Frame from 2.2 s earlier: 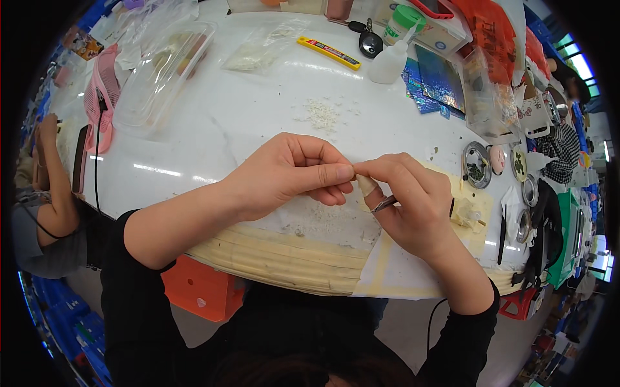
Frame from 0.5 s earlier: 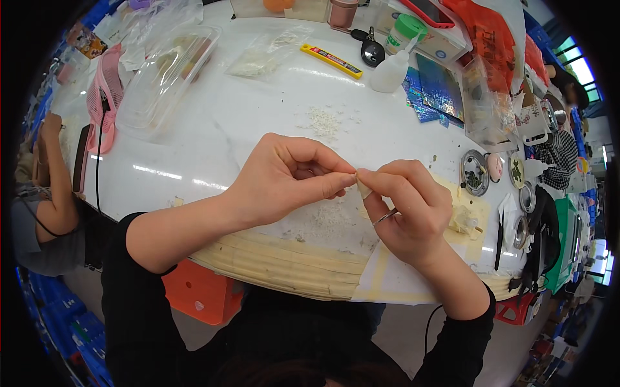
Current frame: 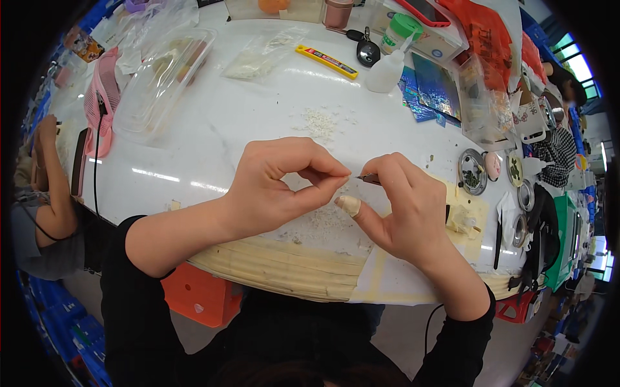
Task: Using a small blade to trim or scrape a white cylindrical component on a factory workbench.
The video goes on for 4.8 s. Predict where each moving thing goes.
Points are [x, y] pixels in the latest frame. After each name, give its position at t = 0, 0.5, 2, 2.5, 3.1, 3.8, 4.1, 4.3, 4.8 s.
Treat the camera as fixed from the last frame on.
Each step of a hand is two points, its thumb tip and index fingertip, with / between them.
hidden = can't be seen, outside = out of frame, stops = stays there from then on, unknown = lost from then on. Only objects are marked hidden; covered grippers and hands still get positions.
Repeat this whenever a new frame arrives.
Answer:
small metal blade: [371, 179] [367, 183] [364, 185] [363, 188] [365, 182] [362, 188] [383, 177] [377, 177] [359, 185]
tiny white cylindrical component: [350, 176] [351, 183] [349, 187] [348, 188] [351, 184] [348, 190] [331, 150] hidden hidden
left hand: [331, 182]/[341, 175] [330, 185]/[345, 178] [330, 185]/[345, 180] [330, 186]/[344, 181] [331, 185]/[344, 179] [330, 187]/[343, 183] [321, 155]/[322, 151] [309, 131]/[304, 130] [317, 154]/[323, 147]
right hand: [351, 198]/[369, 177] [348, 193]/[373, 185] [353, 193]/[371, 189] [352, 196]/[370, 190] [351, 191]/[376, 186] [357, 196]/[373, 192] [373, 188]/[385, 184] [378, 186]/[376, 177] [363, 192]/[357, 181]

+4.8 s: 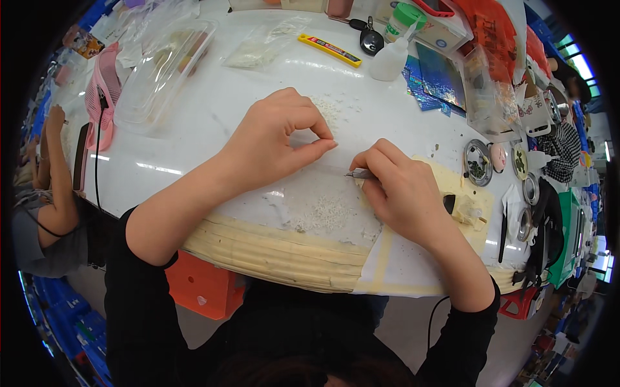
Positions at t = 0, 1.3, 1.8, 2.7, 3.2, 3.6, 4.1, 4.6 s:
small metal blade: [363, 174] [398, 175] [397, 174] [376, 162] [372, 168] [370, 169] [372, 171] [380, 163]
left hand: [320, 142]/[327, 135] [346, 171]/[345, 170] [345, 169]/[342, 168] [339, 170]/[344, 165] [338, 175]/[353, 167] [335, 175]/[351, 169] [339, 172]/[347, 166] [342, 161]/[342, 165]
right hand: [367, 181]/[361, 170] [376, 179]/[363, 163] [379, 180]/[360, 159] [352, 181]/[376, 166] [353, 177]/[380, 173] [353, 179]/[378, 174] [351, 183]/[377, 176] [360, 177]/[382, 170]

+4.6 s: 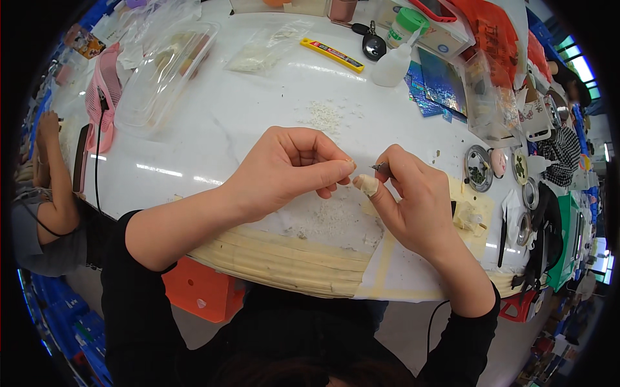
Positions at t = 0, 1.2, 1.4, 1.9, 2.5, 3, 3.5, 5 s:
small metal blade: [383, 169] [400, 190] [403, 188] [396, 193] [376, 176] stops
tiny white cylindrical component: [355, 164] [361, 171] [361, 172] [358, 171] [360, 176] stops
left hand: [345, 168]/[345, 171] [352, 178]/[355, 177] [352, 179]/[354, 177] [346, 180]/[350, 175] [340, 180]/[354, 174] stops
right hand: [363, 183]/[384, 176] [381, 184]/[372, 172] [380, 184]/[373, 172] [374, 187]/[368, 172] [354, 188]/[384, 181] [356, 186]/[383, 181] [359, 186]/[382, 180] [358, 189]/[386, 184]

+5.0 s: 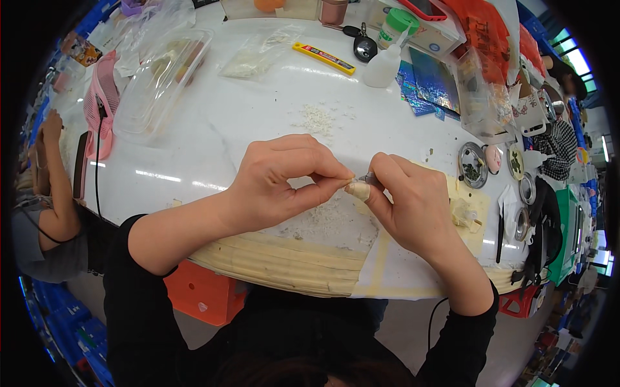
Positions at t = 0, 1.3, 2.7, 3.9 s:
small metal blade: [370, 179] [384, 172] [375, 192] [383, 188]
tiny white cylindrical component: [354, 179] [328, 133] hidden hidden
left hand: [333, 182]/[344, 178] [319, 142]/[322, 137] [337, 187]/[342, 182] [338, 180]/[336, 179]
right hand: [352, 189]/[379, 184] [370, 183]/[383, 180] [368, 188]/[360, 173] [366, 186]/[358, 169]

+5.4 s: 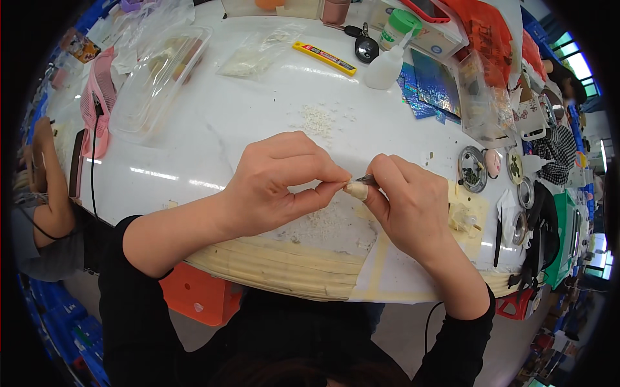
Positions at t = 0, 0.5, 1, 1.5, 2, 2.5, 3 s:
small metal blade: [368, 180] [365, 181] [365, 182] [364, 184] [378, 182] [381, 203] [371, 175]
tiny white cylindrical component: [349, 181] [349, 182] [349, 183] [348, 185] [345, 166] [344, 162] [348, 176]
left hand: [330, 183]/[342, 178] [328, 183]/[344, 178] [329, 184]/[341, 180] [329, 184]/[342, 180] [337, 169]/[336, 175] [336, 163]/[337, 171] [338, 182]/[336, 183]
right hand: [358, 186]/[379, 183] [358, 188]/[376, 185] [356, 187]/[379, 186] [356, 191]/[375, 189] [363, 192]/[373, 184] [374, 190]/[357, 162] [354, 192]/[374, 182]

